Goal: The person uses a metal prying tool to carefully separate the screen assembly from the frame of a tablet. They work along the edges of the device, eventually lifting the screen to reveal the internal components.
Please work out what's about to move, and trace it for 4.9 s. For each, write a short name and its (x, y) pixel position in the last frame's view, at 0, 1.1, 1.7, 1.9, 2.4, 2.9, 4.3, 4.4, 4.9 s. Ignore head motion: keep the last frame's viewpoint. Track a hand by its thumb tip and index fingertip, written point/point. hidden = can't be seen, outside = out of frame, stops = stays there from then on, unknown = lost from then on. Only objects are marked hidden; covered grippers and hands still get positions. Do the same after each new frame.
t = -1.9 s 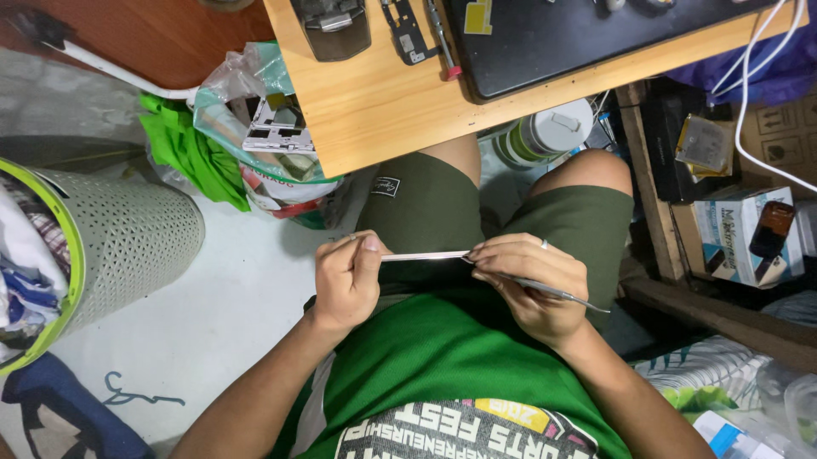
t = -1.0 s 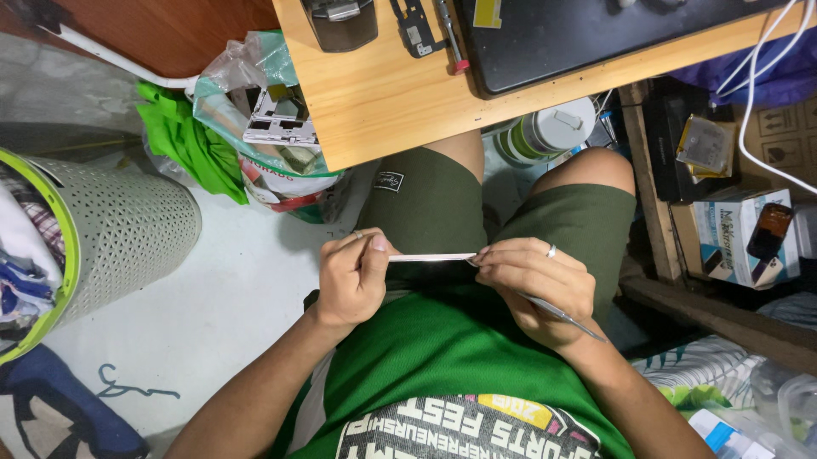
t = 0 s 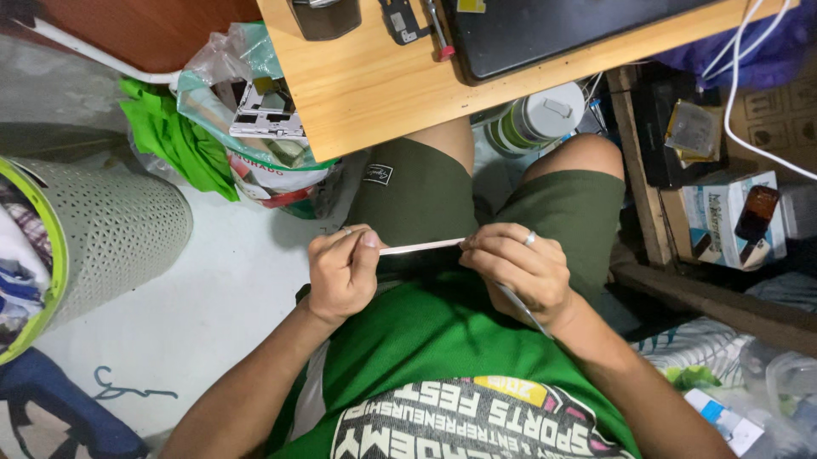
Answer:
rose-gold tablet with black screen: (419, 251) (437, 267) (430, 265) (426, 266) (427, 259) (443, 268) (441, 219) (442, 222) (447, 209)
metal prying tool: (511, 295) (625, 249) (547, 313) (536, 318) (531, 280) (482, 198) (570, 248) (567, 251) (524, 305)
left hand: (371, 233)/(377, 250) (362, 243)/(382, 262) (374, 241)/(387, 262) (372, 242)/(387, 261) (376, 235)/(381, 253) (366, 235)/(377, 255) (453, 92)/(433, 126) (452, 98)/(434, 130) (438, 103)/(424, 136)
right hand: (473, 255)/(470, 254) (573, 254)/(566, 245) (490, 282)/(502, 277) (488, 281)/(497, 277) (487, 262)/(495, 261) (470, 246)/(469, 237) (511, 251)/(513, 242) (507, 251)/(509, 243) (485, 251)/(493, 247)

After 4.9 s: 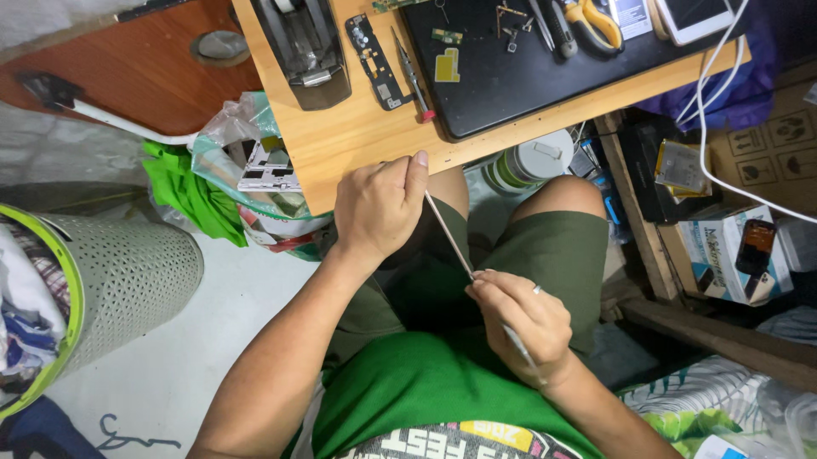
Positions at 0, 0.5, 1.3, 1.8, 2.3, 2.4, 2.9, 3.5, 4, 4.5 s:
rose-gold tablet with black screen: (438, 249) (436, 246) (439, 274) (434, 274) (426, 267) (424, 267) (419, 271) (420, 268) (417, 264) (412, 274)
metal prying tool: (513, 338) (508, 289) (518, 258) (509, 308) (480, 328) (481, 328) (543, 273) (541, 303) (517, 256) (529, 276)
left hand: (423, 155)/(414, 182) (420, 159)/(411, 186) (444, 217)/(421, 183) (441, 234)/(411, 182) (433, 221)/(411, 205) (430, 217)/(412, 205) (404, 207)/(388, 191) (396, 206)/(378, 190) (403, 207)/(384, 193) (410, 232)/(364, 182)
right hand: (475, 287)/(480, 283) (482, 278)/(478, 273) (482, 278)/(478, 273) (470, 292)/(478, 288) (459, 282)/(463, 278) (463, 286)/(465, 281) (491, 276)/(490, 268) (486, 301)/(488, 295) (474, 282)/(475, 282) (484, 299)/(480, 302)

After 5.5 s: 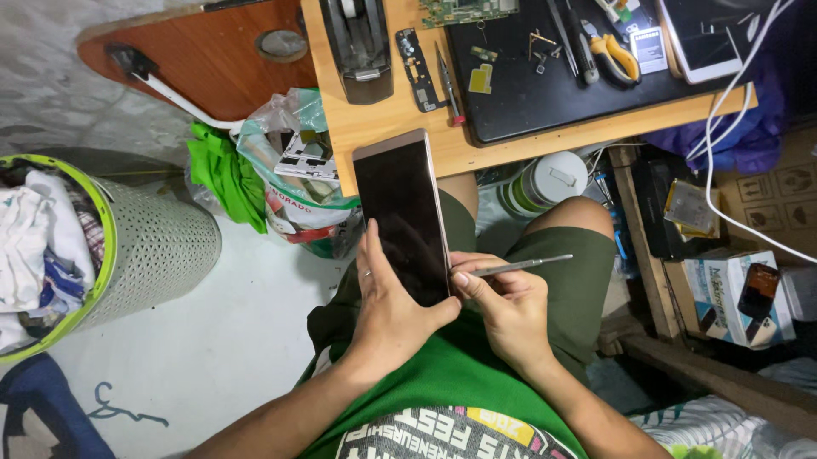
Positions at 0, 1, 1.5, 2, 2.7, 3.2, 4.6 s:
rose-gold tablet with black screen: (405, 224) (451, 200) (475, 192) (474, 198) (477, 198) (473, 193) (475, 135)
metal prying tool: (511, 266) (558, 242) (587, 265) (571, 267) (518, 240) (532, 226) (598, 170)
left hand: (457, 299)/(364, 220) (474, 282)/(425, 191) (508, 272)/(451, 178) (510, 274)/(452, 185) (515, 266)/(461, 189) (511, 256)/(463, 188) (508, 221)/(453, 132)
right hand: (462, 277)/(457, 274) (515, 232)/(510, 224) (540, 241)/(538, 233) (531, 232)/(542, 222) (511, 217)/(520, 216) (517, 208)/(521, 206) (545, 163)/(539, 159)

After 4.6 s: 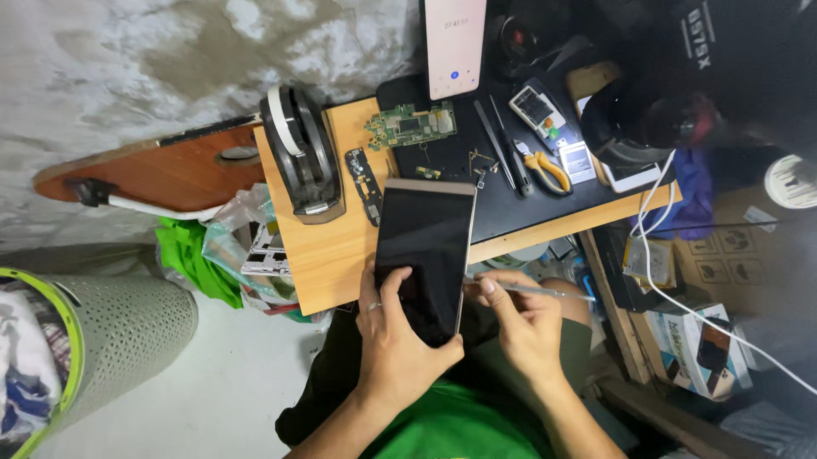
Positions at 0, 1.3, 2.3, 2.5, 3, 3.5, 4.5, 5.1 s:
rose-gold tablet with black screen: (421, 264) (418, 256) (425, 259) (427, 260) (425, 261) (424, 263) (391, 269) (390, 273)
metal prying tool: (530, 289) (528, 292) (529, 265) (535, 247) (535, 240) (538, 234) (499, 255) (496, 261)
left hand: (456, 338)/(401, 267) (459, 322)/(399, 258) (454, 328)/(412, 268) (455, 330)/(412, 268) (456, 333)/(414, 268) (447, 341)/(406, 271) (400, 346)/(376, 268) (430, 293)/(387, 226)
right hand: (485, 283)/(480, 276) (485, 280)/(481, 275) (494, 255)/(488, 251) (496, 235)/(490, 233) (502, 232)/(496, 231) (497, 233)/(491, 232) (476, 250)/(467, 250) (474, 256)/(466, 253)

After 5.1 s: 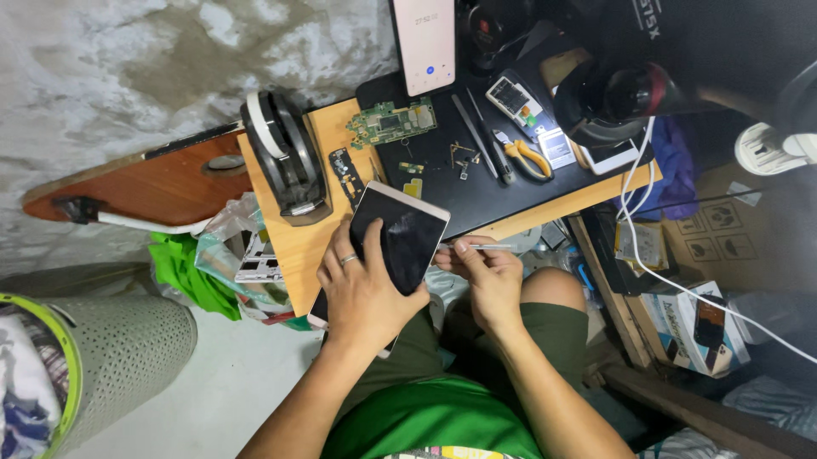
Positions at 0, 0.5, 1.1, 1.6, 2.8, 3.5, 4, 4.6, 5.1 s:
metal prying tool: (485, 247) (500, 227) (499, 234) (504, 236) (487, 256) (493, 251) (480, 268) (483, 253) (493, 245)
right hand: (463, 244)/(456, 242) (474, 225)/(467, 225) (468, 229)/(463, 229) (474, 231)/(466, 230) (454, 245)/(455, 245) (465, 245)/(460, 242) (450, 248)/(454, 245) (455, 245)/(457, 242) (467, 239)/(458, 241)

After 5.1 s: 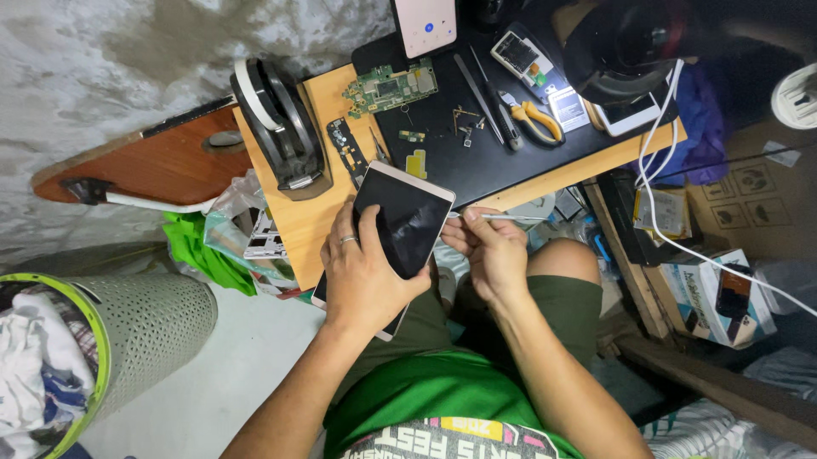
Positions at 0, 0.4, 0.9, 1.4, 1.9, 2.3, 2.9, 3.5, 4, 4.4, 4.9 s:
rose-gold tablet with black screen: (386, 247) (386, 249) (386, 250) (385, 249) (387, 248) (396, 271) (395, 290) (398, 285) (404, 288) (399, 292) (403, 298)
metal prying tool: (500, 217) (513, 211) (515, 205) (510, 212) (520, 211) (521, 229) (518, 266) (545, 275) (531, 267) (479, 333) (521, 260)
left hand: (423, 260)/(371, 204) (421, 270)/(374, 205) (420, 269)/(373, 207) (421, 272)/(376, 207) (418, 278)/(384, 213) (420, 319)/(389, 253) (434, 323)/(368, 236) (449, 307)/(391, 227) (457, 314)/(409, 234) (468, 325)/(413, 245) (453, 330)/(408, 257)
right hand: (472, 212)/(464, 214) (476, 206)/(469, 206) (478, 199)/(473, 199) (469, 201)/(470, 200) (484, 210)/(479, 208) (491, 244)/(483, 241) (476, 289)/(473, 283) (490, 285)/(488, 280) (480, 274)/(478, 271) (467, 301)/(461, 286) (479, 289)/(477, 284)

